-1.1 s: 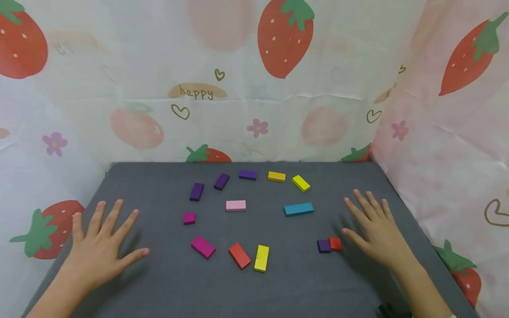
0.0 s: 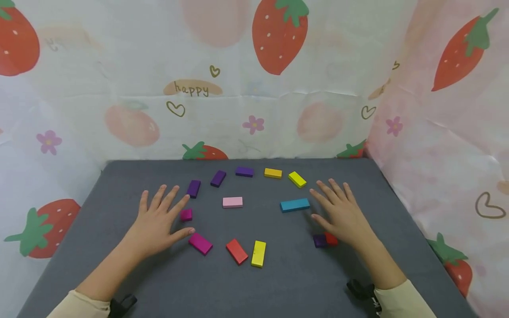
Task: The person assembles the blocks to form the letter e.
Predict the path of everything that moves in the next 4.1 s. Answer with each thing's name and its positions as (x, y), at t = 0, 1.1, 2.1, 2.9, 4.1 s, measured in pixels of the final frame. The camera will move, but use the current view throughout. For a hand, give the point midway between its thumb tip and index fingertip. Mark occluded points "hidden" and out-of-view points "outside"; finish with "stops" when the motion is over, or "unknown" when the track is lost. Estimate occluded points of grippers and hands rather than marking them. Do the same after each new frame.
light pink block: (232, 202) (232, 202) (234, 202) (234, 202) (252, 209)
left hand: (193, 209) (227, 195) (237, 197) (238, 199) (254, 206)
right hand: (305, 201) (284, 198) stops

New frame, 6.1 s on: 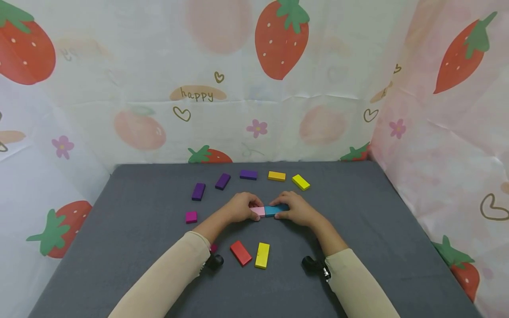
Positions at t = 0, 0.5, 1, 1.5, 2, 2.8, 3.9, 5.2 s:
bright yellow block: (301, 182) (301, 182) (301, 182) (301, 182) (301, 182) (300, 181) (299, 182) (286, 194)
right hand: (268, 207) (268, 207) (268, 206) (273, 202) (287, 181) (293, 177) (292, 178) (280, 190)

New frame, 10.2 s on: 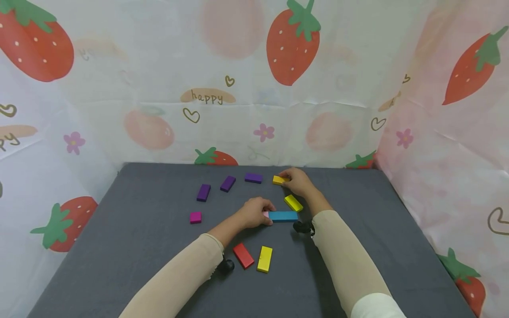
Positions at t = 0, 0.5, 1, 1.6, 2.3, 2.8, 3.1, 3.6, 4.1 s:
orange-yellow block: (280, 180) (275, 183) (274, 189) (274, 193) stops
right hand: (276, 178) (272, 180) (270, 186) (270, 190) stops

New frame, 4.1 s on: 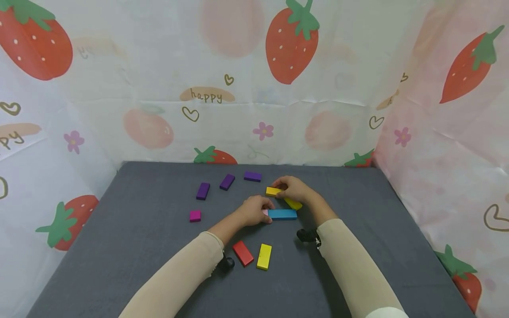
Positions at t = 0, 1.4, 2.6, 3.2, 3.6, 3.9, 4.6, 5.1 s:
left hand: (269, 210) (270, 211) (270, 211) (270, 211) (270, 211) (270, 211) (268, 208) (260, 191)
right hand: (270, 188) (284, 198) (286, 206) stops

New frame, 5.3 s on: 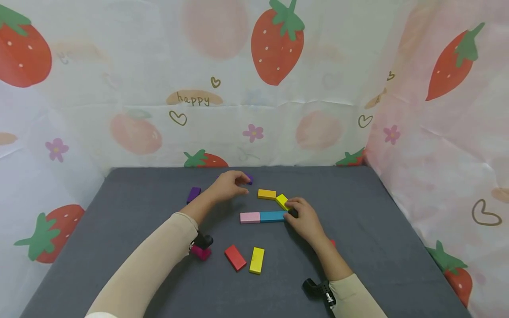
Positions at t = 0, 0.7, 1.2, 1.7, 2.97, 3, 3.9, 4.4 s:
purple rectangular block: (249, 178) (246, 179) (246, 179) (247, 180) (247, 189) (247, 190) (250, 195) (250, 194)

